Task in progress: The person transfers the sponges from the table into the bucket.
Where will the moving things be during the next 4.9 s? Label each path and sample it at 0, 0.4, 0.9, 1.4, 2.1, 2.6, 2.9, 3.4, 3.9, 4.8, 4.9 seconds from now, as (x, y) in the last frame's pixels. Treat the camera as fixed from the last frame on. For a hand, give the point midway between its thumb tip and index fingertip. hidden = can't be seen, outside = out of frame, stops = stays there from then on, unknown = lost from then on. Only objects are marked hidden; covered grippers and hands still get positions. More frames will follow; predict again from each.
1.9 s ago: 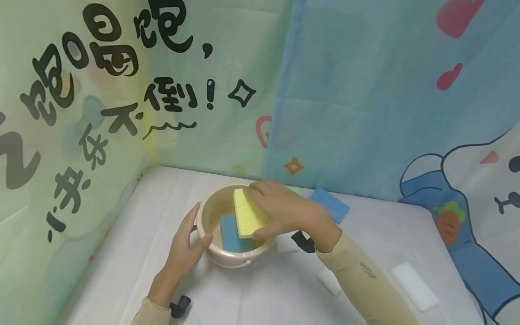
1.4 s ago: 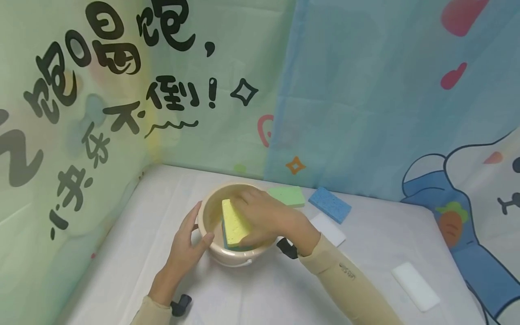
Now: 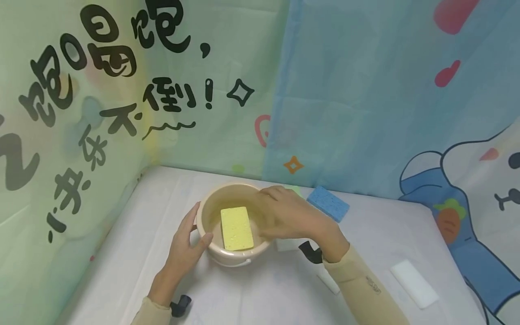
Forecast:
right hand: (275, 211) (292, 206) (308, 200) (326, 197) (344, 198) (350, 202) (353, 205) (354, 209) (355, 208) (354, 190) (354, 188)

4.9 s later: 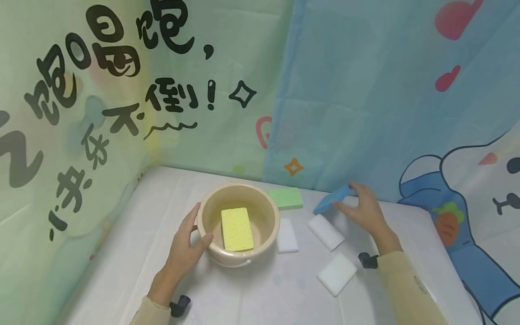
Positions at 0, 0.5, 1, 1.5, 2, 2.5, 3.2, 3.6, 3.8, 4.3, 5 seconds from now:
blue sponge: (332, 200) (326, 197) (317, 193) (307, 190) (289, 186) (252, 192) (221, 212) (217, 226) stops
right hand: (354, 190) (347, 187) (337, 184) (330, 180) (312, 178) (274, 183) (238, 201) (234, 207) (236, 206) (243, 206) (277, 204)

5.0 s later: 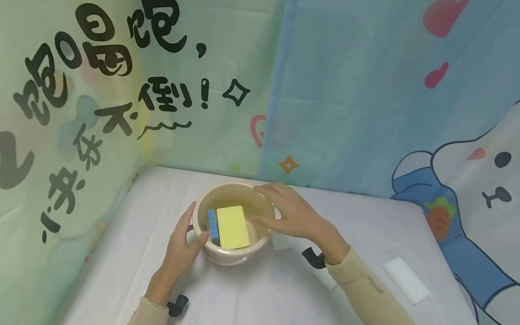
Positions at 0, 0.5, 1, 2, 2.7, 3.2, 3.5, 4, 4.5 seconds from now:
right hand: (272, 201) (297, 203) (318, 209) (336, 223) (341, 232) (341, 230) (342, 227) (343, 219) (337, 213)

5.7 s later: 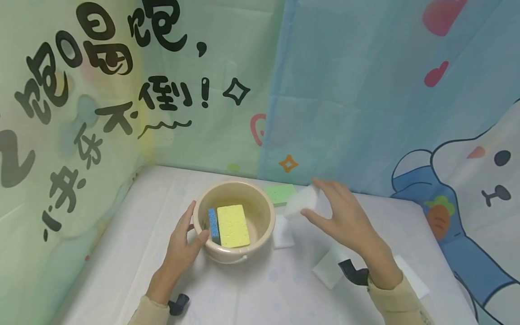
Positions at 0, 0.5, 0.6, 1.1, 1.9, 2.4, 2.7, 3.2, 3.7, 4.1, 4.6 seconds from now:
white sponge: (301, 201) (283, 200) (278, 201) (264, 216) (261, 222) (250, 223) (257, 224) stops
right hand: (322, 194) (305, 192) (299, 194) (281, 207) (272, 217) (272, 218) (281, 213) (304, 216) (330, 231) (344, 240) (351, 251)

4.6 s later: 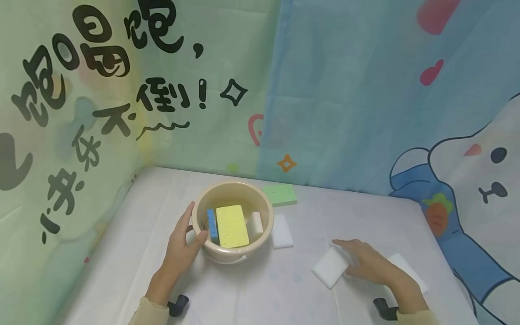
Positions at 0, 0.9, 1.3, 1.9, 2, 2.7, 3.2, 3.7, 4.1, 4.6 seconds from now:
white sponge: (331, 266) (330, 264) (326, 258) (318, 246) (315, 244) (304, 215) (278, 203) (259, 208) (256, 210) (255, 211)
right hand: (350, 250) (350, 251) (347, 247) (340, 234) (339, 231) (331, 209) (307, 198) (283, 201) (277, 202) (274, 201)

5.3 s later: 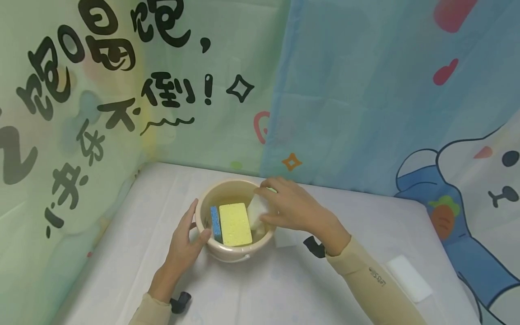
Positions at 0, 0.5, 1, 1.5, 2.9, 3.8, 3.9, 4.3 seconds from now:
right hand: (275, 202) (272, 203) (276, 198) (272, 200) (298, 196) (305, 190) stops

